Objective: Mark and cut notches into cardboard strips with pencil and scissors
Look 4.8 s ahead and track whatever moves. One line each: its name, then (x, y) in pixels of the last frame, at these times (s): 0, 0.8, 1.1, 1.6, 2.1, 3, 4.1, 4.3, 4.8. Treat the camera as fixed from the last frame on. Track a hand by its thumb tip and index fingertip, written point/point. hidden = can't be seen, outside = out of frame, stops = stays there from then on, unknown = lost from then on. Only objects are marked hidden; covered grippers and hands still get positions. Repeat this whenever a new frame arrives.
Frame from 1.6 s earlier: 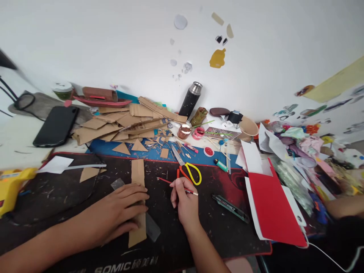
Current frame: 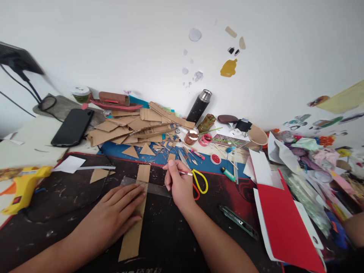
red pencil: (174, 170) (158, 163) (163, 164) (163, 165) (164, 165) (164, 166) (163, 166) (163, 168) (159, 170)
left hand: (140, 213)/(148, 196) (144, 212)/(149, 188) (142, 211)/(149, 187) (141, 209)/(148, 190) stops
right hand: (171, 158)/(165, 170) (157, 150)/(152, 163) (160, 153)/(156, 166) (157, 155)/(155, 167) (157, 155)/(153, 167) (159, 153)/(156, 169) (158, 154)/(154, 169) (158, 155)/(155, 170) (154, 157)/(152, 174)

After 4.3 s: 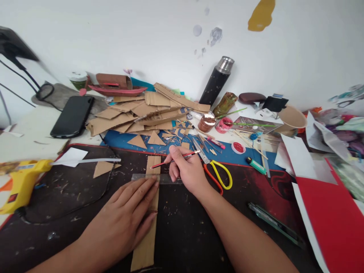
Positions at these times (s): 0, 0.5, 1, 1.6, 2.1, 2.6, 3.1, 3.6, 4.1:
red pencil: (176, 159) (172, 161) (170, 163) (176, 162) (183, 158) (186, 154) (186, 154) (187, 152) (188, 151)
clear plastic ruler: (158, 179) (156, 179) (156, 178) (157, 179) (159, 179) (164, 202) (160, 208) (166, 179) (169, 171)
left hand: (153, 208)/(162, 186) (152, 208)/(160, 186) (155, 207)/(161, 187) (152, 209)/(160, 185) (151, 208)/(161, 187) (148, 208)/(160, 198) (147, 210)/(158, 199) (164, 195)/(165, 175) (159, 187)/(157, 167)
right hand: (169, 142)/(167, 163) (164, 145)/(163, 167) (159, 149)/(161, 170) (166, 148)/(165, 167) (173, 142)/(172, 162) (179, 136)/(176, 156) (181, 136)/(177, 154) (182, 135)/(178, 153) (184, 133)/(180, 152)

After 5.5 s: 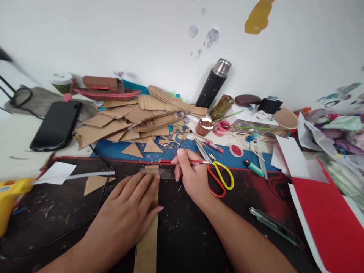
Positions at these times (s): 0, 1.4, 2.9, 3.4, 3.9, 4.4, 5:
red pencil: (184, 162) (182, 157) (182, 154) (180, 155) (180, 155) (179, 152) (174, 159)
clear plastic ruler: (166, 174) (163, 174) (162, 173) (161, 173) (159, 173) stops
left hand: (159, 201)/(158, 178) (158, 203)/(159, 189) (156, 204)/(160, 183) stops
right hand: (180, 148)/(174, 165) (175, 144)/(170, 162) (175, 141)/(171, 158) (173, 141)/(170, 158) (173, 142)/(167, 158) (172, 138)/(168, 155) (167, 145)/(163, 165)

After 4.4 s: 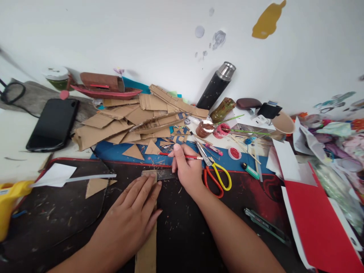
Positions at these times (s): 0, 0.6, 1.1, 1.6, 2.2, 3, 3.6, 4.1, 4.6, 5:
red pencil: (181, 156) (176, 164) (174, 165) (174, 166) (174, 165) (174, 167) (173, 166) (178, 165) (179, 167) (177, 177)
clear plastic ruler: (161, 175) (159, 176) (158, 176) (158, 176) (158, 176) (159, 177) (158, 177) (163, 177) (151, 185) (157, 191)
long cardboard strip: (148, 225) (147, 226) (147, 226) (147, 226) (147, 226) (148, 227) (147, 228) (149, 237) (156, 230) (174, 221)
left hand: (161, 207)/(160, 185) (161, 207)/(161, 184) (160, 206)/(161, 184) (160, 207)/(161, 185) (159, 206)/(161, 184) (160, 206)/(161, 186) (160, 207)/(161, 186) (157, 203)/(163, 184) (141, 237)/(159, 216) (157, 207)/(162, 193)
right hand: (175, 143)/(169, 159) (170, 151)/(165, 169) (169, 152)/(163, 170) (168, 152)/(163, 171) (168, 152)/(163, 170) (168, 152)/(163, 170) (168, 152)/(164, 169) (174, 152)/(168, 166) (176, 150)/(169, 166) (176, 162)/(167, 176)

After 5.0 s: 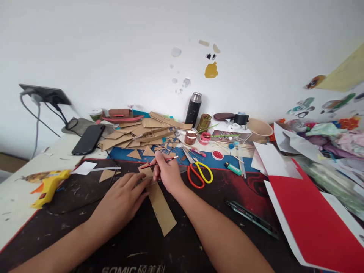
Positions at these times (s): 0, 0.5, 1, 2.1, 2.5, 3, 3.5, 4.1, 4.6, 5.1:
red pencil: (159, 162) (171, 154) (175, 151) (163, 160) (161, 161) (162, 159) (161, 160) (161, 161) (159, 162) (158, 163)
clear plastic ruler: (148, 180) (155, 180) (142, 188) (137, 196) stops
left hand: (146, 191)/(152, 184) (139, 186)/(152, 181) (124, 185)/(143, 180) (129, 183)/(141, 178) (130, 182)/(141, 178) stops
right hand: (155, 148)/(153, 165) (168, 140)/(164, 155) (172, 138)/(169, 152) (158, 147)/(157, 163) (156, 148)/(155, 164) (157, 147)/(156, 163) (156, 148)/(155, 164) (155, 150)/(155, 165) (153, 151)/(152, 166) (151, 154)/(151, 166)

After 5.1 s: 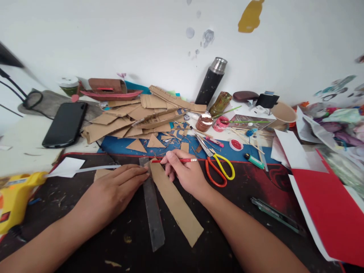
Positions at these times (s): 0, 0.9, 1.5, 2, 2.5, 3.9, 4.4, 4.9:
red pencil: (174, 161) (173, 164) (175, 173) (178, 170) (184, 157) (186, 154) (184, 155) (182, 156)
clear plastic ruler: (151, 202) (151, 202) (151, 202) (152, 203) (175, 228) (156, 199) (154, 199) (160, 196)
long cardboard strip: (174, 201) (174, 201) (174, 201) (174, 201) (172, 200) (143, 207) stops
left hand: (140, 184)/(152, 176) (141, 183)/(150, 176) (141, 183)/(150, 176) (141, 183)/(150, 177) (144, 199)/(161, 194) (142, 179)/(156, 170) (136, 182)/(154, 171) (135, 183)/(155, 168)
right hand: (165, 150)/(163, 164) (163, 153)/(162, 168) (162, 162)/(162, 181) (167, 155)/(165, 177) (182, 139)/(174, 159) (182, 137)/(176, 155) (178, 138)/(173, 158) (175, 142)/(170, 160)

